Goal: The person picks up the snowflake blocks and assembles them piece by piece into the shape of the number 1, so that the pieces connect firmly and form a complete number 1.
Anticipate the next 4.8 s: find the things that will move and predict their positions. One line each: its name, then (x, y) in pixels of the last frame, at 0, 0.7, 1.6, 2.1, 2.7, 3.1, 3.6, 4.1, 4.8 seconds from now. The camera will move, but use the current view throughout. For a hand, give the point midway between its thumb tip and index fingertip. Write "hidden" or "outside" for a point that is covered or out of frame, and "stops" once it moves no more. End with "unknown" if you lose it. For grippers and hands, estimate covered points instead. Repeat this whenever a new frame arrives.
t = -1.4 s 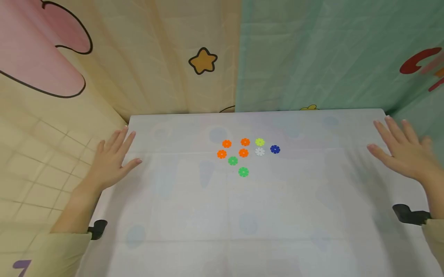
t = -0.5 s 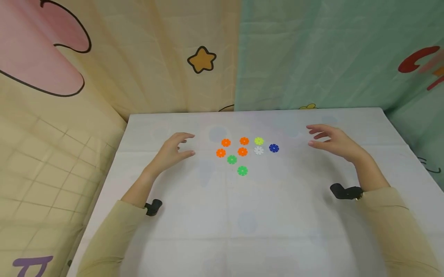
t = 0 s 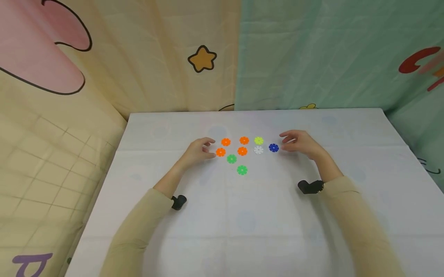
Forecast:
orange snowflake block: (221, 152) (221, 153) (222, 152) (220, 154) (230, 156) (238, 161) (239, 164) (242, 166) (236, 170)
blue snowflake block: (273, 148) (273, 147) (272, 148) (261, 153) (255, 158) (251, 159) (250, 161) (251, 162) (243, 167)
left hand: (213, 149) (219, 153) (219, 154) (218, 152) (228, 155) (236, 159) (237, 162) (240, 164) (236, 168)
right hand: (280, 141) (272, 148) (272, 147) (262, 152) (256, 158) (252, 161) (250, 163) (251, 164) (244, 169)

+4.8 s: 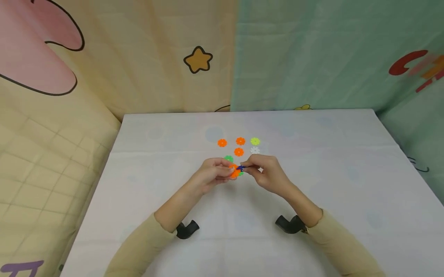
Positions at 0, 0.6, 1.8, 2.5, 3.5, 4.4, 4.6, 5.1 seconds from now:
orange snowflake block: (234, 171) (234, 172) (235, 178) (225, 173) (227, 172) (227, 172) (228, 173) (230, 176)
blue snowflake block: (241, 168) (243, 166) (241, 169) (228, 165) (228, 163) (228, 163) (229, 164) (233, 166)
green snowflake block: (240, 172) (240, 172) (240, 172) (240, 172) (239, 169) (241, 165) (242, 163) (243, 159)
left hand: (233, 169) (233, 169) (240, 168) (227, 163) (227, 161) (227, 162) (228, 162) (232, 165)
right hand: (241, 170) (245, 166) (240, 167) (241, 166) (236, 172) (239, 165) (240, 161) (241, 155)

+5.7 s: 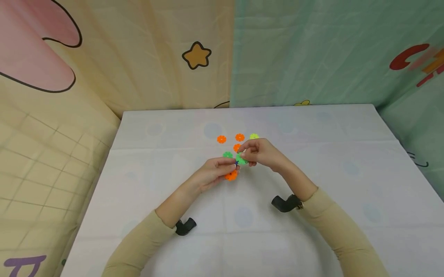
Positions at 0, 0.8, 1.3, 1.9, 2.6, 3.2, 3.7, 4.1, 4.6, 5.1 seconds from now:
orange snowflake block: (231, 175) (232, 174) (234, 177) (237, 177) (236, 177) (236, 179) (235, 183) (233, 185) (231, 184) (229, 183)
blue snowflake block: (237, 165) (237, 164) (238, 167) (239, 165) (239, 166) (240, 168) (238, 174) (237, 175) (233, 174) (231, 174)
green snowflake block: (241, 158) (241, 157) (242, 161) (242, 160) (242, 159) (242, 161) (242, 166) (240, 166) (237, 166) (235, 165)
right hand: (239, 155) (241, 155) (241, 158) (243, 157) (243, 157) (242, 160) (240, 164) (240, 165) (248, 158) (262, 147)

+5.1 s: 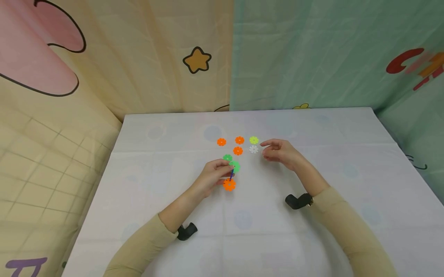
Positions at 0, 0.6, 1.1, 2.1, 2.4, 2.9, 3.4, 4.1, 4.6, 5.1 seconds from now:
white snowflake block: (254, 149) (254, 149) (252, 149) (252, 154) (250, 157) (245, 157) (240, 154) (240, 154) (240, 157) (237, 162)
right hand: (261, 150) (256, 148) (253, 149) (253, 153) (249, 156) (246, 155) (241, 154) (241, 153) (241, 158) (240, 164)

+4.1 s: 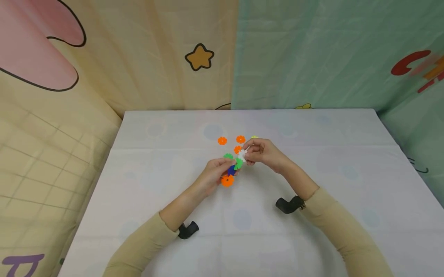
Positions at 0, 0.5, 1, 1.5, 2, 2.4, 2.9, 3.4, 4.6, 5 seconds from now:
orange snowflake block: (228, 180) (227, 183) (227, 188) (226, 189) (227, 190) (227, 189) (229, 194) (232, 197) (227, 190) (228, 191)
blue snowflake block: (232, 171) (231, 174) (231, 179) (231, 181) (232, 181) (231, 180) (233, 184) (233, 186) (229, 180) (230, 180)
green snowflake block: (238, 163) (239, 167) (239, 173) (239, 175) (240, 174) (238, 173) (237, 177) (236, 177) (231, 171) (231, 172)
white snowflake block: (243, 155) (243, 158) (241, 163) (241, 165) (241, 166) (241, 165) (240, 167) (238, 166) (233, 162) (233, 162)
left hand: (236, 164) (236, 167) (237, 172) (236, 174) (238, 174) (236, 172) (239, 168) (238, 168) (233, 162) (233, 162)
right hand: (243, 153) (243, 158) (242, 165) (240, 167) (242, 166) (241, 164) (239, 166) (237, 163) (254, 138) (254, 140)

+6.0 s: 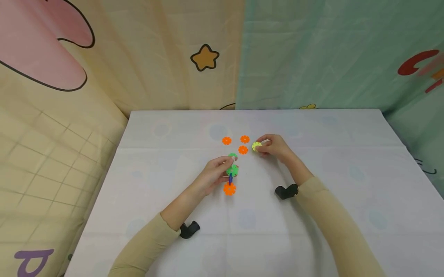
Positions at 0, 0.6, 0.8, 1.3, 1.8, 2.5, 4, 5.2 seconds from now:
white snowflake block: (234, 160) (236, 162) (239, 163) (239, 165) (239, 166) (242, 164) (238, 169) (234, 169)
yellow snowflake block: (257, 146) (248, 150) (246, 153) (244, 158) (245, 158) (247, 156) (241, 161) (236, 162)
left hand: (233, 161) (235, 162) (238, 163) (239, 167) (237, 171) (242, 165) (239, 164) (234, 164)
right hand: (256, 145) (246, 149) (244, 151) (241, 156) (242, 157) (245, 155) (240, 159) (247, 147)

